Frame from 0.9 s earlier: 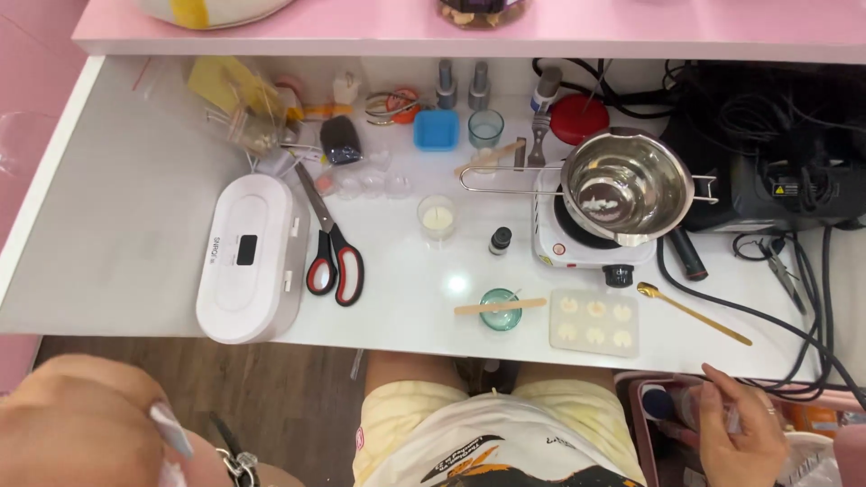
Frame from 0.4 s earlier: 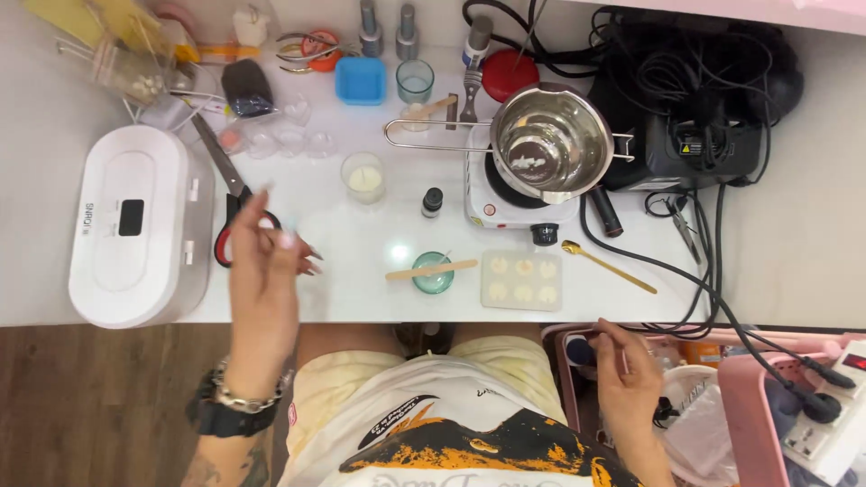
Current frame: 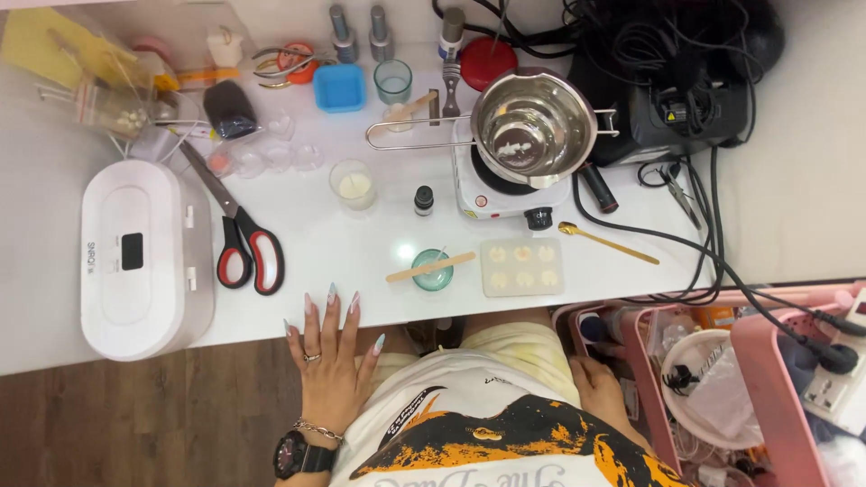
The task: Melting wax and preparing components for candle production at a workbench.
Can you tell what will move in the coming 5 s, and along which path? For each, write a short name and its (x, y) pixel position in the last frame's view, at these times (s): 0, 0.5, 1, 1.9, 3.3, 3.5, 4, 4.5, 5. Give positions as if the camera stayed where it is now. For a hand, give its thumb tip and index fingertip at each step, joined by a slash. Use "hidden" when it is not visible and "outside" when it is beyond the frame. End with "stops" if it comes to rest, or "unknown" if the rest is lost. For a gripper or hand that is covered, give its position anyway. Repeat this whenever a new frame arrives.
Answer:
left hand: (377, 348)/(352, 304) (383, 343)/(351, 303) (375, 328)/(352, 288) (398, 269)/(396, 256) (429, 270)/(425, 264) (430, 272)/(427, 263) (432, 306)/(407, 252) (431, 301)/(410, 257) (402, 271)/(387, 285)
right hand: (576, 365)/(573, 359) (565, 394)/(559, 395) (582, 369)/(590, 385) (494, 292)/(497, 274) (464, 258)/(466, 256) stops

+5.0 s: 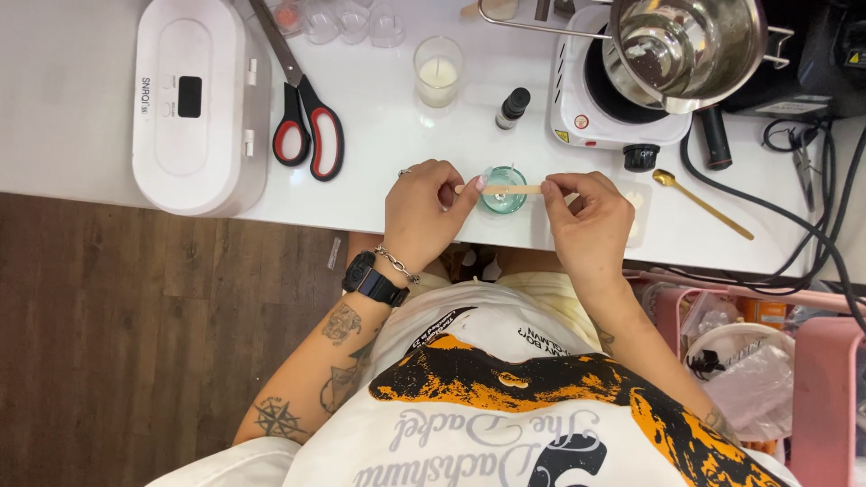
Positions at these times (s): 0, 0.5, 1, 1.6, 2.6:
right hand: (547, 186)/(550, 181) (548, 183)/(553, 176) (582, 309)/(578, 302) (573, 303)/(568, 300) (515, 221)/(506, 203)

